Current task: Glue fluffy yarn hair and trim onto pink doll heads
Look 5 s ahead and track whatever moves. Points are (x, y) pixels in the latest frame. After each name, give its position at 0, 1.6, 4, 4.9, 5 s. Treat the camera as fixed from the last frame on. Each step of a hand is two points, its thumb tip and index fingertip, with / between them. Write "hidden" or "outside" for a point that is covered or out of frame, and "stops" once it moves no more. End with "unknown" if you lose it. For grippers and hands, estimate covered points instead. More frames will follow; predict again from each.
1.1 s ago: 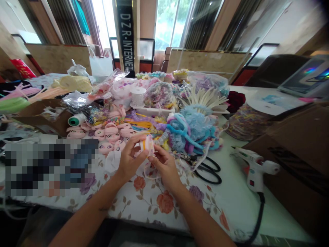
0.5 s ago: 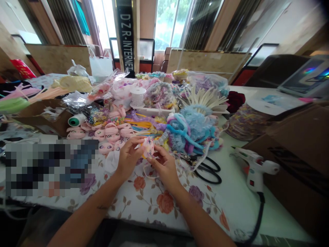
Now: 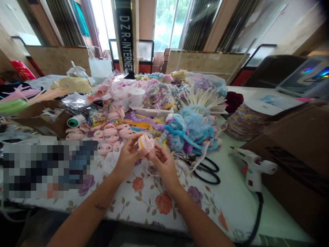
pink doll head with yellow band: (147, 143) (132, 134) (142, 139) (144, 141) (144, 142)
white hot glue gun: (254, 167) (254, 167) (246, 177) (170, 174) (170, 174)
fluffy pastel yarn strand: (151, 172) (165, 174) (157, 177) (144, 176) (144, 176)
left hand: (147, 149)/(143, 135) (121, 134)/(128, 127) (135, 144)/(131, 146) (136, 147)/(133, 143) (136, 147)/(133, 144)
right hand: (149, 154)/(150, 144) (187, 167)/(187, 177) (215, 184)/(214, 187) (155, 179)/(155, 186) (155, 178)/(158, 191)

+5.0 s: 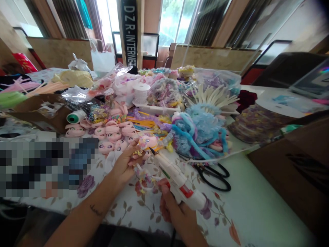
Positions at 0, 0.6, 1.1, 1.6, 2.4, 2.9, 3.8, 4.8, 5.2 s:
white hot glue gun: (180, 182) (178, 181) (181, 182) (181, 181) (181, 181) (182, 181) (186, 180) stops
right hand: (160, 184)/(164, 198) (162, 183)/(162, 198) (161, 184)/(164, 204) (161, 185)/(164, 202) (163, 184)/(165, 204) (164, 183)/(164, 202) (165, 182)/(165, 204) (168, 180)/(167, 202) (168, 180)/(167, 202)

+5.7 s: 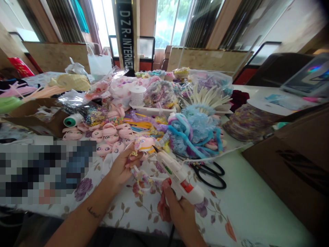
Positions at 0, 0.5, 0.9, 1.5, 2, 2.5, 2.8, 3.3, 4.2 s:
pink doll head with yellow band: (145, 145) (143, 143) (142, 144) (144, 144) (139, 141) (139, 143) (144, 144) (145, 144) (141, 143)
white hot glue gun: (180, 178) (175, 181) (285, 184) (274, 182) stops
fluffy pastel yarn strand: (147, 180) (146, 181) (159, 181) (158, 182) (141, 184) (149, 183) (151, 181) (148, 180) (148, 180)
left hand: (135, 146)/(134, 148) (133, 145)/(132, 148) (134, 148)/(131, 150) (137, 148)/(133, 149) (136, 143)/(130, 134) (138, 143)/(131, 135) (141, 145)/(135, 137) (141, 146)/(137, 135) (140, 145)/(134, 135)
right hand: (164, 180)/(163, 203) (161, 185)/(156, 185) (261, 185)/(256, 192) (288, 203)/(295, 201) (131, 165)/(141, 152) (147, 153)/(150, 155) (153, 153)/(153, 157) (149, 161)/(150, 153) (152, 157)/(150, 154)

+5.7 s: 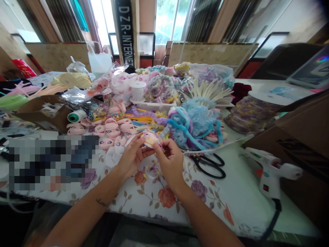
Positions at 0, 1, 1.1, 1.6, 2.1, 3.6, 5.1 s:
left hand: (145, 137)/(146, 134) (150, 142)/(147, 132) (149, 142)/(147, 133) (147, 139)/(149, 133) (147, 139)/(148, 133) (146, 139)/(146, 135) (143, 137)/(140, 133)

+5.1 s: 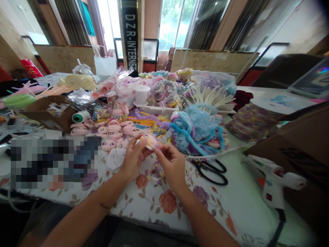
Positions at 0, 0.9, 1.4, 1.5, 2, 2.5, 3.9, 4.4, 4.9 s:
white hot glue gun: (275, 178) (275, 178) (275, 178) (275, 178) (275, 178) (275, 178) (275, 178) (275, 178) (292, 187)
fluffy pastel yarn strand: (156, 174) (155, 174) (154, 174) (155, 175) (155, 175) (155, 174) (148, 153) (163, 175) (164, 175)
left hand: (146, 140)/(143, 136) (148, 142)/(146, 136) (145, 141)/(146, 138) (143, 141)/(145, 138) (146, 142)/(146, 138) (150, 145)/(147, 138) (144, 141)/(146, 142) (142, 142)/(143, 141) (141, 142)/(142, 142)
right hand: (156, 148)/(158, 151) (154, 147)/(161, 149) (153, 148)/(160, 150) (152, 149)/(159, 151) (152, 148)/(161, 152) (153, 148)/(161, 153) (146, 164)/(142, 156) unknown

